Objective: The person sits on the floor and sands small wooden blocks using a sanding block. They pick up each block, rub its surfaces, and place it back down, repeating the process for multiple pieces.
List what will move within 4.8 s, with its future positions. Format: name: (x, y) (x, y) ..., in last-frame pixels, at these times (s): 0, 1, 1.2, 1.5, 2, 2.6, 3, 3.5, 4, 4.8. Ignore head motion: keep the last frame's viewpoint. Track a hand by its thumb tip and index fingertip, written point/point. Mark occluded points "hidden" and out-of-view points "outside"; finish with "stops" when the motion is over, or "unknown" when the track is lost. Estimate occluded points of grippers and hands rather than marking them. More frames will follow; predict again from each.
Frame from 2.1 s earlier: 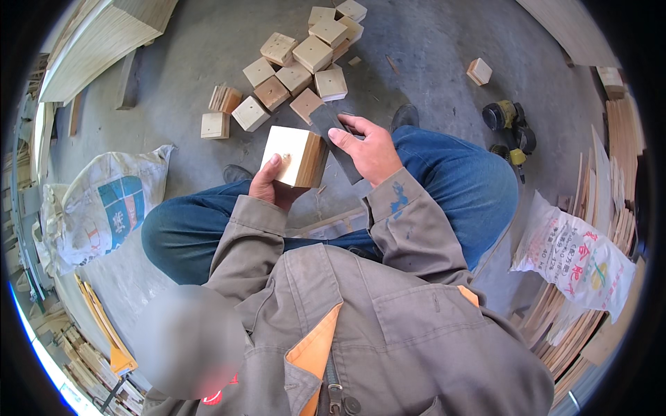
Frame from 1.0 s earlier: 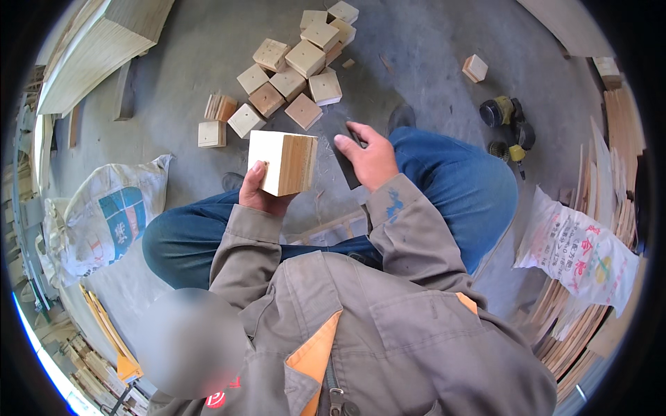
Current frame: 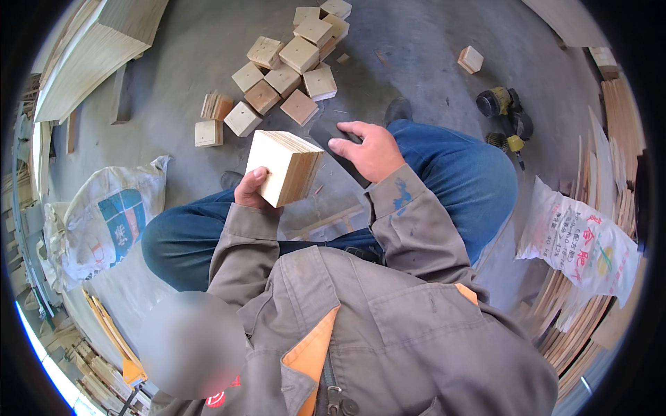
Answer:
layered wooden block: (284, 167) (278, 158) (281, 160) (279, 163) (275, 160) (273, 160) (278, 163) (277, 165) (272, 159) (281, 152)
black sanding block: (340, 150) (323, 134) (326, 139) (327, 146) (337, 147) (343, 151) (331, 154) (323, 152) (314, 141) (313, 138)
left hand: (261, 171)/(278, 146) (253, 157)/(276, 144) (256, 160)/(277, 145) (255, 160)/(273, 147) (246, 157)/(265, 142) (248, 158)/(264, 144) (253, 162)/(267, 144) (254, 161)/(267, 144) (246, 156)/(268, 141) (255, 153)/(275, 144)
right hand: (332, 143)/(337, 126) (315, 132)/(331, 103) (319, 132)/(331, 110) (320, 145)/(328, 119) (332, 141)/(337, 122) (338, 147)/(345, 126) (324, 145)/(327, 130) (318, 145)/(324, 126) (308, 142)/(324, 109) (304, 144)/(317, 111)

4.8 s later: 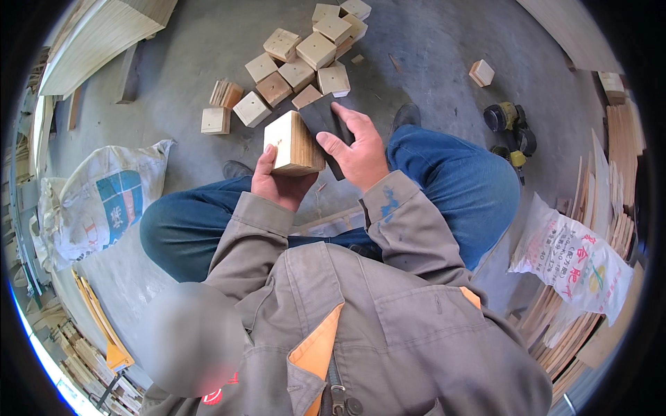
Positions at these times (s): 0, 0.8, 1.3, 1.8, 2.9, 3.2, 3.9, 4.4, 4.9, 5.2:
layered wooden block: (293, 145) (280, 137) (278, 139) (275, 138) (294, 145) (287, 142) (299, 144) (296, 142) (283, 141) (289, 143)
black sanding block: (329, 134) (298, 157) (299, 158) (303, 157) (365, 124) (353, 127) (350, 128) (340, 135) (343, 127) (334, 131)
left hand: (268, 143)/(287, 136) (261, 142)/(285, 134) (256, 143)/(281, 135) (253, 143)/(280, 134) (258, 143)/(298, 137) (255, 149)/(285, 138) (265, 157)/(295, 141) (261, 152)/(295, 141) (256, 151)/(295, 139) (263, 149)/(301, 141)
right hand: (320, 139)/(335, 107) (301, 180)/(301, 140) (304, 181)/(302, 142) (302, 179)/(310, 139) (358, 113)/(375, 100) (353, 114)/(360, 100) (353, 114)/(355, 102) (341, 121)/(340, 114) (351, 112)/(346, 102) (337, 118)/(339, 104)

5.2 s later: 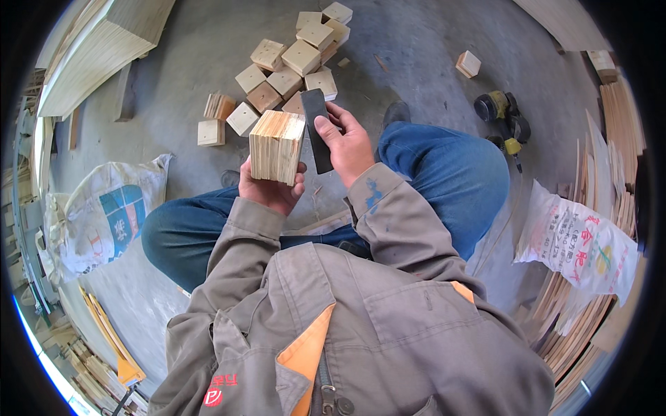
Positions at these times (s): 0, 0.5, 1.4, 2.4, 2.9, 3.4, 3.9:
layered wooden block: (277, 147) (269, 148) (262, 146) (264, 149) (266, 152) (260, 152) (244, 148)
black sanding block: (317, 131) (319, 125) (325, 131) (302, 130) (309, 125) (296, 132) (350, 125)
left hand: (252, 154)/(288, 144) (249, 156)/(289, 144) (239, 159)/(278, 143) (265, 159)/(272, 138) (262, 162)/(275, 142) (259, 159)/(275, 142) (234, 161)/(259, 140)
right hand: (318, 119)/(321, 105) (310, 126)/(326, 100) (323, 117)/(333, 106) (293, 132)/(313, 102) (297, 126)/(314, 96) (288, 134)/(304, 99) (342, 117)/(358, 103)

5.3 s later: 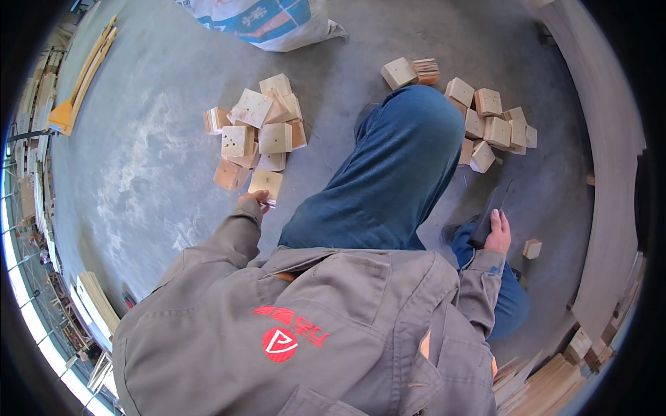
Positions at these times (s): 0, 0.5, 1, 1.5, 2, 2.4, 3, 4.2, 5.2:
black sanding block: (489, 215) (482, 216) (480, 216) (507, 215) (535, 212) (535, 225) (537, 225) (535, 225) (531, 233)
layered wooden block: (428, 101) (428, 101) (428, 101) (428, 101) (428, 101) (428, 101) (428, 101) (426, 125) (523, 177)
left hand: (267, 193)/(261, 192) (268, 183)/(260, 177) (257, 179)/(250, 175) (246, 179)/(244, 182) (262, 57)/(261, 57) (426, 44)/(433, 23) (413, 103)/(421, 82) (406, 134)/(415, 109) (484, 185)/(514, 140)
right hand: (496, 210)/(499, 208) (487, 208)/(493, 207) (485, 207)/(491, 205) (514, 211)/(520, 206) (544, 210)/(546, 204) (538, 225)/(547, 219) (541, 233)/(543, 226) (534, 233)/(543, 226) (529, 231)/(546, 226)

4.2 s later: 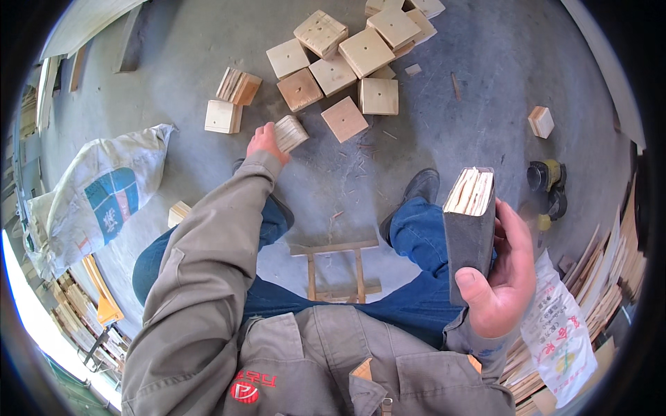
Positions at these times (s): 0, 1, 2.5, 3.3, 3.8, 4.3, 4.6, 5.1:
black sanding block: (470, 235) (476, 238) (330, 264) (378, 226) (362, 221) (372, 200) (361, 207) (364, 206)
layered wooden block: (288, 134) (302, 275) (294, 221) (298, 218) (293, 223) (322, 223) (313, 227) (317, 223)
left hand: (285, 157)/(271, 124) (290, 293)/(243, 229) (288, 232)/(286, 202) (287, 232)/(283, 194) (313, 242)/(265, 189) (288, 225)/(293, 198) (272, 223)/(281, 206) (278, 217)/(284, 201)
right hand: (460, 274)/(501, 206) (465, 245)/(510, 199) (331, 279)/(350, 254) (360, 238)/(403, 188) (355, 226)/(376, 177) (376, 201)/(374, 166) (367, 204)/(360, 174) (370, 200)/(360, 177)

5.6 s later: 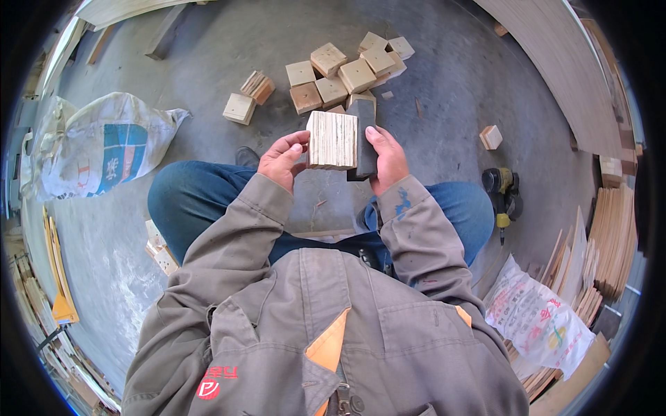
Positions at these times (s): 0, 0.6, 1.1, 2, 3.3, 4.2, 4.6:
black sanding block: (363, 139) (371, 139) (374, 138) (355, 143) (336, 148) (337, 143) (359, 136)
layered wooden block: (332, 140) (340, 142) (341, 143) (322, 152) (298, 147) (300, 148) (314, 153)
left hand: (299, 146)/(308, 134) (318, 161)/(310, 133) (322, 160)/(307, 128) (322, 160)/(311, 137) (295, 135)/(307, 130) (292, 140)/(307, 133) (290, 142)/(312, 134)
right hand: (370, 129)/(359, 124) (379, 128)/(366, 125) (383, 131)/(368, 124) (356, 137)/(357, 121) (330, 164)/(350, 127) (332, 158)/(355, 123) (350, 146)/(373, 117)

